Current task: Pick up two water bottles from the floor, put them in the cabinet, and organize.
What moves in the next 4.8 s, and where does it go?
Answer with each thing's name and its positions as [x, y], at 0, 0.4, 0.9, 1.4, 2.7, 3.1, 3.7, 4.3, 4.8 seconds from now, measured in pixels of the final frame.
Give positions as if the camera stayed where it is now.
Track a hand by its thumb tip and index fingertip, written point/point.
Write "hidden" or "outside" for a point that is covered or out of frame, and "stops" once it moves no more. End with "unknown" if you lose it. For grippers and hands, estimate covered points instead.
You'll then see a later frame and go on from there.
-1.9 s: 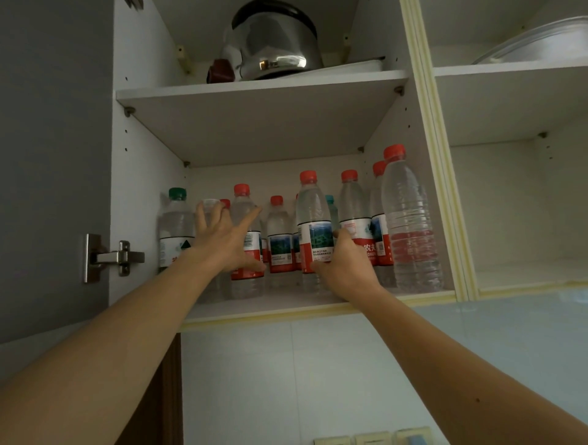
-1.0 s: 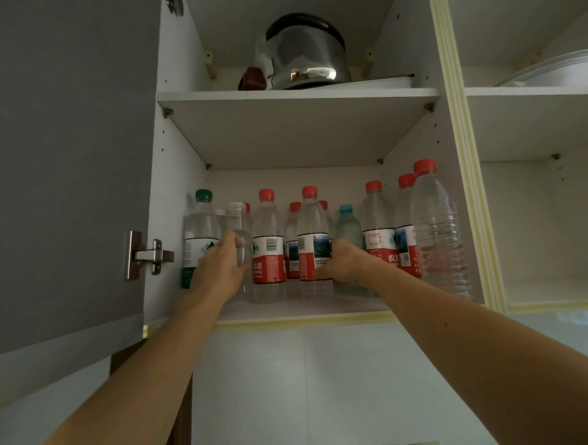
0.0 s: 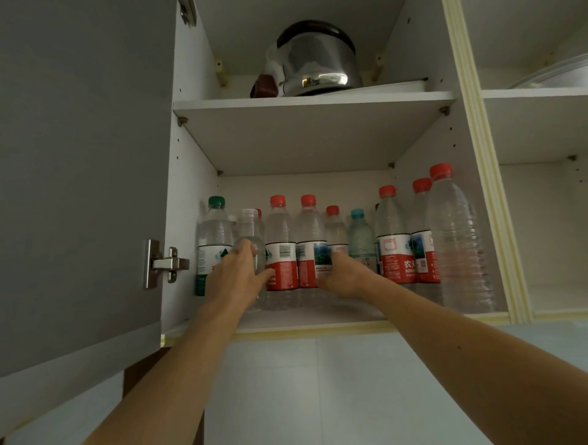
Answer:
clear unlabeled bottle with white cap: [250, 259] [249, 259] [266, 255] stops
red-capped bottle with red and white label: [394, 243] [394, 243] [394, 243] [400, 243] [353, 251] stops
red-capped bottle with landscape label: [424, 243] [424, 243] [424, 243] [424, 243] [424, 243] [424, 243] [420, 242] [385, 246] [391, 246]
left hand: [274, 269]/[254, 253] [280, 252]/[261, 246] [390, 223]/[367, 204] [408, 240]/[383, 202] [367, 261]/[355, 208] [396, 199]/[388, 198] [413, 182]/[419, 187] [382, 180]/[376, 185] [406, 231]/[382, 177]
right hand: [313, 281]/[314, 268] [398, 254]/[397, 233] [435, 264]/[454, 219] [439, 264]/[460, 217] [437, 268]/[461, 221] [438, 270]/[463, 221] [440, 269]/[459, 221] [443, 266]/[460, 222] [443, 265]/[464, 221]

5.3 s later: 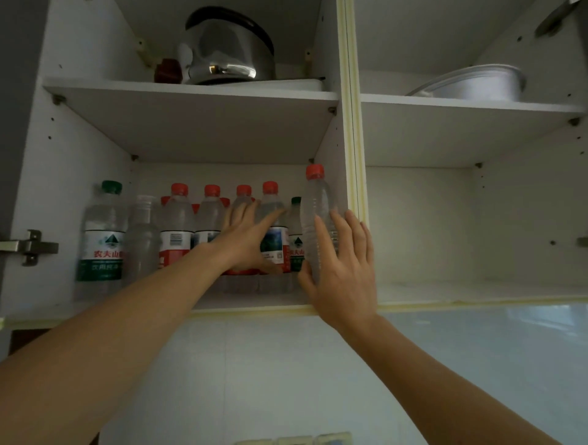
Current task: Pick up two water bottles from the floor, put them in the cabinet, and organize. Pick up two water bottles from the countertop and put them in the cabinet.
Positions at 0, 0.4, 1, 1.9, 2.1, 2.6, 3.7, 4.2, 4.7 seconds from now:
unlabeled ribbed bottle with red cap: [318, 232] [320, 235] [314, 238] [306, 240] [303, 239] [295, 238] hidden hidden hidden
left hand: [282, 271]/[284, 204] [282, 272]/[279, 210] [279, 274]/[275, 212] [277, 273]/[273, 209] [276, 271]/[272, 208] [276, 268]/[272, 208] outside outside outside
right hand: [303, 261]/[321, 218] [313, 287]/[307, 212] [322, 283]/[296, 215] [309, 272]/[303, 218] [307, 272]/[302, 218] [298, 264]/[303, 216] outside outside outside

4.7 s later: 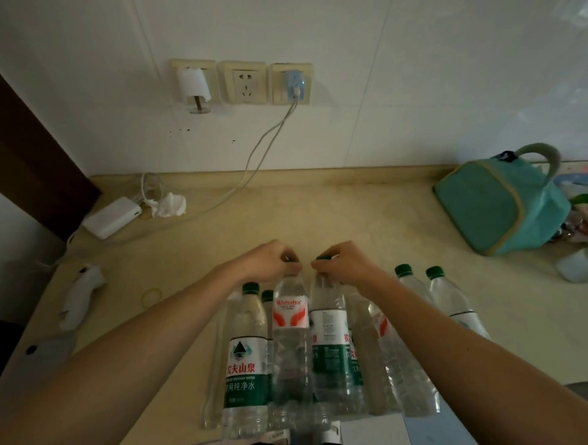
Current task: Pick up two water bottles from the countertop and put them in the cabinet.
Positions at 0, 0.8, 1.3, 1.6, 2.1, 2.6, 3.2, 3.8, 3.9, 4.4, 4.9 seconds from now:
green-capped bottle with red and white label: [291, 330] [320, 230] [333, 223] [330, 225] [320, 229] [430, 193] hidden hidden hidden hidden hidden
green-capped bottle with green label: [330, 332] [361, 229] [369, 223] [360, 227] [354, 230] [511, 188] hidden hidden hidden hidden hidden
left hand: [303, 266]/[301, 265] [306, 212]/[305, 192] [311, 212]/[308, 194] [312, 226]/[301, 200] [314, 247]/[291, 221] [348, 200]/[318, 152] unknown
right hand: [312, 265]/[318, 269] [334, 210]/[339, 191] [335, 219]/[338, 200] [327, 245]/[336, 215] [322, 256]/[331, 225] [374, 206]/[399, 160] unknown

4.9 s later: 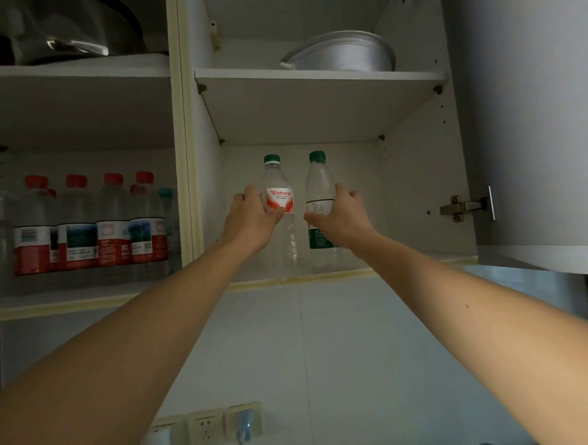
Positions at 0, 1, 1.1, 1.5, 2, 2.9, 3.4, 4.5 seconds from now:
left hand: [283, 206]/[261, 189] outside outside outside outside outside outside outside
right hand: [306, 214]/[331, 191] outside outside outside outside outside outside outside

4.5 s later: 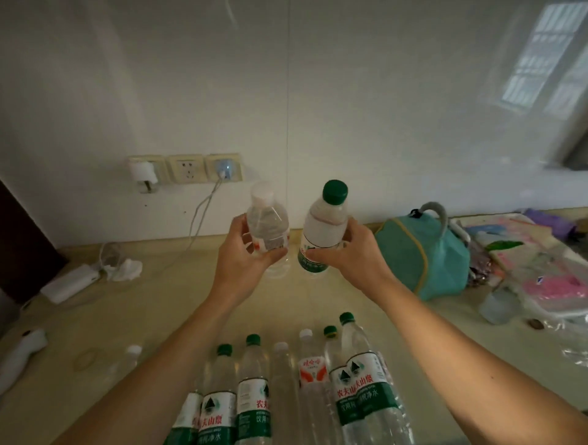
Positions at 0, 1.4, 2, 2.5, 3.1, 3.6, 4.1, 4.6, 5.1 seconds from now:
white-capped bottle with red and white label: [268, 229] outside outside outside outside stops
green-capped bottle with green label: [322, 228] outside outside outside outside stops
green-capped bottle with green label: [369, 378] [369, 378] [369, 378] [369, 378] [369, 378] [369, 378] [369, 378] [369, 378] [371, 355]
white-capped bottle with red and white label: [389, 384] [389, 384] [389, 384] [389, 384] [389, 384] [389, 384] [389, 384] [384, 392] [389, 363]
left hand: [288, 248]/[261, 216] outside outside outside outside [354, 166]/[351, 170] [344, 303]/[333, 297] [358, 307]/[352, 310] [355, 290]/[358, 290]
right hand: [306, 251]/[320, 220] outside outside outside outside [392, 182]/[392, 192] [369, 312]/[369, 312] [354, 321]/[355, 325] [382, 304]/[381, 303]

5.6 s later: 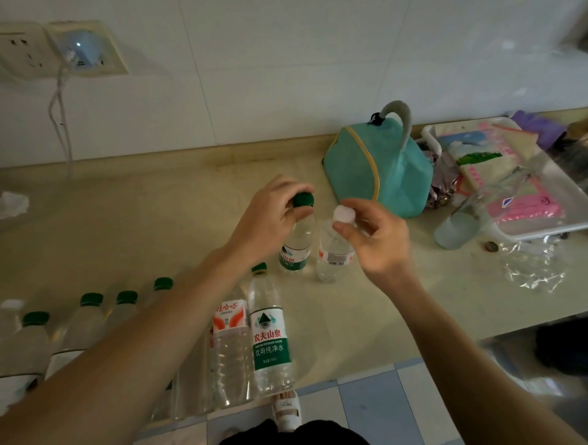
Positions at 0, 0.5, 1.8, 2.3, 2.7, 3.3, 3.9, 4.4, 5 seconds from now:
left hand: [308, 208]/[310, 189] [310, 233]/[304, 192] [129, 28]/outside unknown
right hand: [335, 224]/[341, 203] [332, 235]/[355, 202] [216, 74]/[284, 21] unknown

